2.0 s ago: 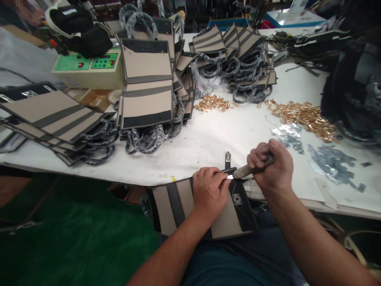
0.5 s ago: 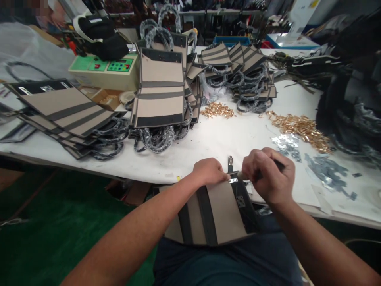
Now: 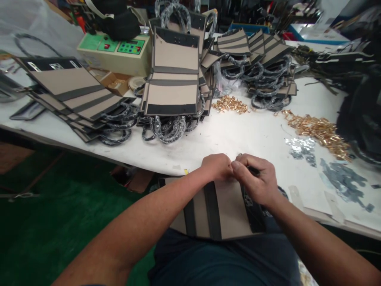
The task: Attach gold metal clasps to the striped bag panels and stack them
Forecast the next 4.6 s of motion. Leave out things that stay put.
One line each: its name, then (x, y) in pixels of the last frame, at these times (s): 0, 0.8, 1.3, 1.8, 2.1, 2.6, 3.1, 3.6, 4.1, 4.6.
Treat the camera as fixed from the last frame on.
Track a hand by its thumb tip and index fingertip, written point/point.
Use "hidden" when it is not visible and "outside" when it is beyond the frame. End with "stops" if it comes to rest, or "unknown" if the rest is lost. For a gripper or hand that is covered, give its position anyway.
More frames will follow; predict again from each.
hand tool with wrapped handle: (250, 170) (279, 172) (273, 173) (284, 187) (284, 183) (285, 181) (290, 192) (279, 190) (304, 201) (275, 201)
left hand: (237, 172)/(228, 173) (236, 173)/(232, 175) (237, 174)/(232, 175) (239, 175)/(233, 168) (252, 238)/(255, 207) (241, 239)/(255, 208) (241, 236)/(255, 205) stops
right hand: (232, 164)/(242, 179) (265, 160)/(271, 178) (268, 157)/(272, 173) (271, 167)/(274, 183) (270, 167)/(273, 184) (270, 165)/(275, 181) (284, 172)/(287, 186) (296, 170)/(295, 182) (289, 180)/(290, 201) (263, 189)/(268, 207)

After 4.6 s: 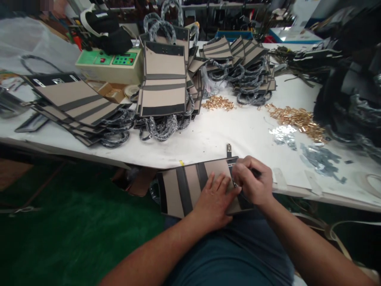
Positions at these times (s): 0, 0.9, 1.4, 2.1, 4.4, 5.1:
striped beige and black bag panel: (204, 189) (203, 190) (210, 214) (234, 263) (317, 259) (273, 193)
hand tool with wrapped handle: (249, 173) (291, 203) (274, 228) hidden (275, 182) (277, 151)
left hand: (232, 217)/(240, 187) (234, 217)/(239, 190) (236, 221)/(253, 205) (178, 224)/(173, 198) (216, 215)/(222, 195) (228, 182)/(231, 185)
right hand: (239, 165)/(244, 180) (275, 190)/(277, 205) (261, 235)/(246, 193) unknown

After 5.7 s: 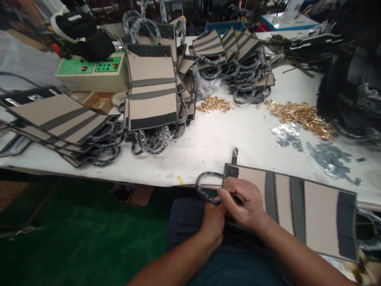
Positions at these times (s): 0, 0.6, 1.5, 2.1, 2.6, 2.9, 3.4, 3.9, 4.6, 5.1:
striped beige and black bag panel: (287, 207) (284, 216) (298, 214) (286, 201) (281, 202) (280, 203) (278, 207) (284, 212) (282, 222) (284, 224)
hand tool with wrapped handle: (236, 198) (237, 191) (268, 183) (265, 181) (264, 178) (281, 177) outside (347, 180) (254, 169) (251, 169)
small silver backing plate: hidden hidden hidden hidden hidden hidden hidden (311, 175) (231, 168) (232, 171)
left hand: (232, 194)/(234, 195) (233, 200)/(235, 199) (221, 206)/(221, 209) (224, 179)/(231, 164) (226, 178)/(232, 164) (227, 177)/(231, 162) (229, 179)/(231, 164) (232, 186)/(232, 167) (234, 190)/(229, 169) (234, 190)/(230, 169)
right hand: (225, 186)/(230, 200) (224, 181)/(234, 198) (242, 178)/(238, 172) (241, 181)/(235, 173) (238, 177)/(234, 169) (264, 173)/(262, 168) (354, 176)/(350, 173) (312, 171)/(306, 172) (234, 171)/(231, 169) (236, 171)/(231, 171)

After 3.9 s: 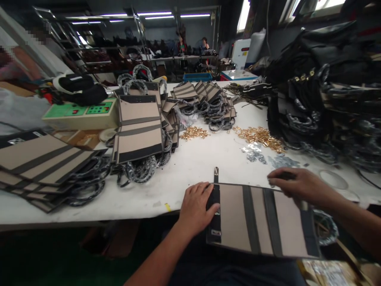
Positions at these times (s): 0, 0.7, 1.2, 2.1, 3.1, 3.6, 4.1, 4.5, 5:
striped beige and black bag panel: (261, 221) (262, 229) (264, 231) (264, 229) (264, 222) (263, 221) (262, 222) (261, 222) (263, 226)
hand tool with wrapped handle: (292, 183) (231, 185) (229, 186) (229, 187) (234, 186) (220, 181) (224, 180) (210, 181) (226, 182)
small silver backing plate: (271, 183) (213, 188) (215, 190) (214, 188) (217, 192) stops
left hand: (217, 205)/(214, 186) (219, 208)/(212, 189) (219, 208)/(212, 189) (213, 191)/(209, 192) stops
right hand: (270, 180)/(268, 181) (216, 190)/(213, 189) (218, 190)/(214, 191) (219, 191)/(217, 190) (242, 163)/(242, 176) (209, 176)/(215, 189) (215, 173)/(220, 188) (197, 180)/(206, 190) (213, 174)/(219, 187)

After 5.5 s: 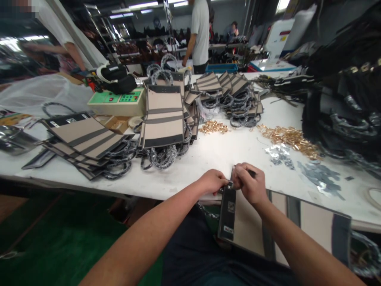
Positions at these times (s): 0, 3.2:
striped beige and black bag panel: (281, 226) (89, 138)
left hand: (229, 182)/(227, 185) (151, 94)/(148, 94)

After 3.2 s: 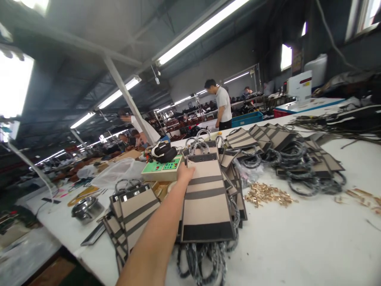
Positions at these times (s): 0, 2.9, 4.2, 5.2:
striped beige and black bag panel: (205, 193) outside outside outside
left hand: (193, 164)/(191, 164) outside unknown

